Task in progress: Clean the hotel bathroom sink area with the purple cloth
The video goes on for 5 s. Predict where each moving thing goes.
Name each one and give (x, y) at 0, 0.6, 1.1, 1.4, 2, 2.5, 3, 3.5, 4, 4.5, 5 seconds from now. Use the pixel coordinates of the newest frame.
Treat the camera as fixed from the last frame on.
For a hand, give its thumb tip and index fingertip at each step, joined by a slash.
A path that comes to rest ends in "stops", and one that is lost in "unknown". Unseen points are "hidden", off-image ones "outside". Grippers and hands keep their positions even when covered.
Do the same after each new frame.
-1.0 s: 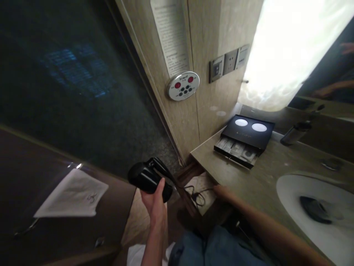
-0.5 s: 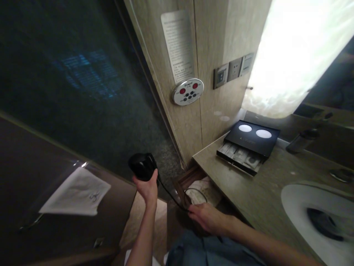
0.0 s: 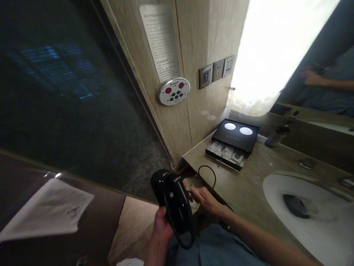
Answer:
black hair dryer: (171, 198) (180, 213) (169, 210) (181, 211) (213, 219) (240, 241) (243, 251) (229, 237) (232, 239) (228, 234) (223, 231)
cream drawstring cloth bag: (196, 185) (196, 185) (196, 185) (196, 185) (196, 185) (197, 174) (199, 180) (233, 198) (243, 203) (253, 208) (251, 209)
left hand: (166, 204)/(175, 199) (179, 226)/(182, 205) (172, 213)/(168, 200) (182, 221)/(182, 204) (213, 230)/(213, 216) (201, 194)/(204, 194) (198, 209)/(201, 204) (211, 201)/(210, 200) (213, 201)/(214, 206) (223, 211)/(224, 211) (221, 213)/(222, 213)
right hand: (191, 188)/(198, 200) (193, 175)/(194, 180) (192, 197)/(187, 195) (194, 187)/(190, 198) (219, 222)/(216, 222) (244, 243)/(241, 240) (246, 246)/(243, 248) (236, 237)/(231, 236) (236, 234)/(237, 236) (234, 238)/(232, 229) (226, 233)/(222, 206)

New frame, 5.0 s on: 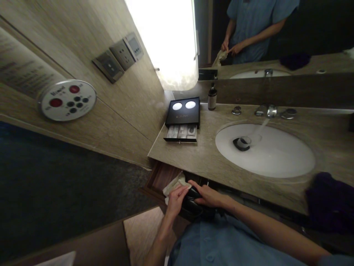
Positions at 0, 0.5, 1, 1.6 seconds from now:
left hand: (188, 189)/(191, 187) (170, 202)/(171, 199) (183, 199)/(185, 195) (182, 199)/(184, 196)

